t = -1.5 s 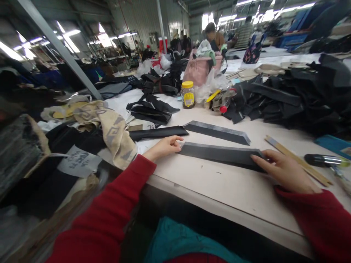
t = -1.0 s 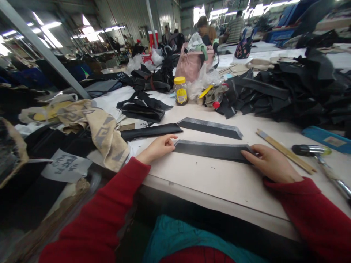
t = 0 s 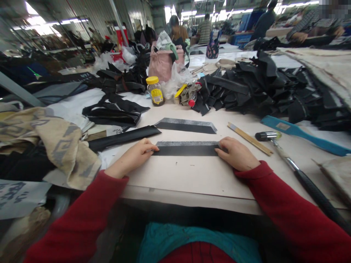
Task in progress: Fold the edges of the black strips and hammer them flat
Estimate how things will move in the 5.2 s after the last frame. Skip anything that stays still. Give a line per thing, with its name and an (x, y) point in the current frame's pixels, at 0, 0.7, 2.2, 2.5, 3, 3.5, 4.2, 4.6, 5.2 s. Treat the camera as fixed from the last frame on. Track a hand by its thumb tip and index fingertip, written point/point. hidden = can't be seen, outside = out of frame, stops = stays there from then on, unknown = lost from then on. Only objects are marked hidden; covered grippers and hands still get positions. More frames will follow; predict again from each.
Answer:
left hand: (152, 151)/(159, 151) (197, 152)/(203, 152) (220, 156)/(219, 157) (220, 157)/(220, 158) (222, 156)/(220, 158) (220, 151)/(218, 153) (221, 156)/(224, 158) (221, 156)/(230, 158) (220, 156)/(229, 157)
right hand: (217, 149)/(222, 152) (219, 156)/(210, 154) (234, 162)/(226, 159) (232, 163)/(224, 159) (232, 162)/(223, 155) (234, 161)/(228, 158) (239, 158)/(232, 157) (240, 154)/(234, 153) (231, 154)/(229, 153)

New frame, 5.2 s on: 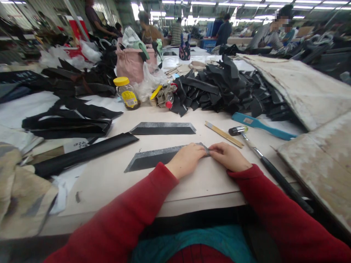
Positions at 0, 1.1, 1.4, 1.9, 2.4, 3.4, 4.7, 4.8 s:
black strip with grey edge: (167, 156) (165, 157) (165, 157) (169, 151) (168, 151) stops
flat wooden tool with grey tip: (224, 134) (224, 134) (224, 134) (222, 133) (222, 137) (225, 157) (226, 149) (226, 149)
left hand: (201, 156)/(209, 156) (200, 154)/(206, 150) (202, 155)/(207, 152) (200, 160)/(211, 159) (201, 162)/(211, 161) (200, 161)/(210, 161) (197, 151)/(199, 149) (197, 151)/(199, 150)
right hand: (211, 152)/(209, 151) (211, 156)/(206, 154) (216, 163)/(208, 158) (216, 133)/(213, 131) (218, 139)/(213, 133) (209, 153)/(206, 146) (207, 155)/(203, 154) (206, 155)/(204, 152)

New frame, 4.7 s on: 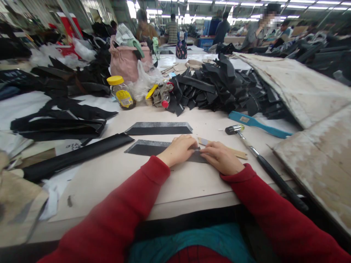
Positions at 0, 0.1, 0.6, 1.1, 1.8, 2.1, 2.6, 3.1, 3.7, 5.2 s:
black strip with grey edge: (163, 149) (164, 149) (163, 149) (165, 152) (172, 157) (174, 160) (176, 165) (175, 164) (178, 179) (182, 193)
flat wooden tool with grey tip: (223, 148) (223, 148) (223, 148) (223, 148) (222, 148) (228, 168) (235, 173) (227, 168) (222, 173) (212, 173)
left hand: (194, 150)/(196, 149) (194, 151)/(196, 150) (191, 152)/(195, 153) (193, 157)/(200, 153) (195, 173)/(204, 169) (193, 184)/(204, 181) (193, 194)/(206, 188) (193, 194)/(206, 187) (194, 209)/(209, 202) (171, 191)/(176, 183)
right hand: (203, 155)/(200, 154) (203, 155)/(201, 152) (201, 155)/(198, 154) (207, 156)/(201, 153) (214, 146)/(207, 140) (216, 168)/(205, 159) (217, 182)/(206, 175) (208, 175)/(200, 171) (201, 180)/(194, 175) (192, 181)/(186, 175)

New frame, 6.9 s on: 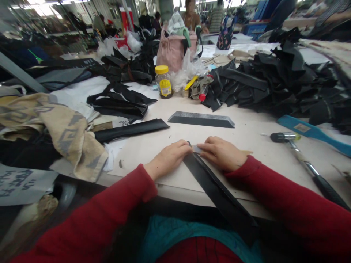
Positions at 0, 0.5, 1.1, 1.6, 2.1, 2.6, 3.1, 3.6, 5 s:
black strip with grey edge: (213, 186) (211, 188) (213, 188) (215, 187) (216, 184) (218, 177) (222, 187) (222, 188) (218, 193)
flat wooden tool with grey tip: (222, 150) (223, 153) (223, 154) (218, 150) (214, 142) (213, 144) (223, 139) stops
left hand: (187, 154)/(194, 153) (187, 147)/(188, 144) (186, 150)/(189, 149) (184, 150)/(188, 148) (183, 149)/(183, 149) (182, 149)/(181, 143) (196, 147)/(193, 141) (191, 146)/(192, 145) (197, 143)/(197, 144)
right hand: (200, 153)/(197, 150) (201, 154)/(199, 151) (201, 154)/(198, 149) (197, 150)/(195, 147) (197, 148)/(192, 144) (197, 147)/(192, 142) (198, 145)/(194, 142) (198, 146)/(195, 146) (202, 143)/(204, 145)

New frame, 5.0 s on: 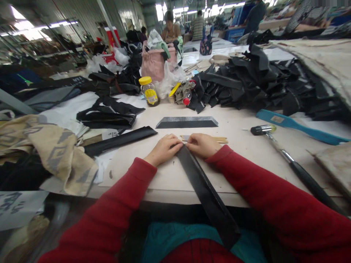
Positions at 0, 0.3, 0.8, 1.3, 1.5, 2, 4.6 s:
black strip with grey edge: (205, 190) (203, 185) (190, 170) (195, 159) (190, 158) (193, 161) (197, 163)
left hand: (182, 145)/(183, 146) (181, 141)/(180, 146) (168, 134)/(168, 138) (185, 158)/(191, 152) (187, 164)/(190, 152) (190, 168)/(193, 154) (198, 171)/(201, 160)
right hand: (187, 145)/(190, 146) (184, 142)/(189, 147) (184, 154)/(182, 148) (209, 162)/(201, 157) (198, 164)/(201, 159) (201, 173)/(199, 159) unknown

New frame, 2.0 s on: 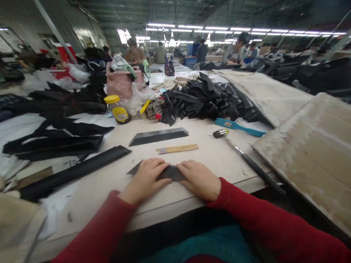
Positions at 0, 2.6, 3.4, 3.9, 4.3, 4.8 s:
mallet with black and yellow head: (243, 155) hidden (239, 191) (241, 170) (244, 163) (222, 181)
left hand: (170, 180)/(170, 166) (177, 181)/(179, 170) stops

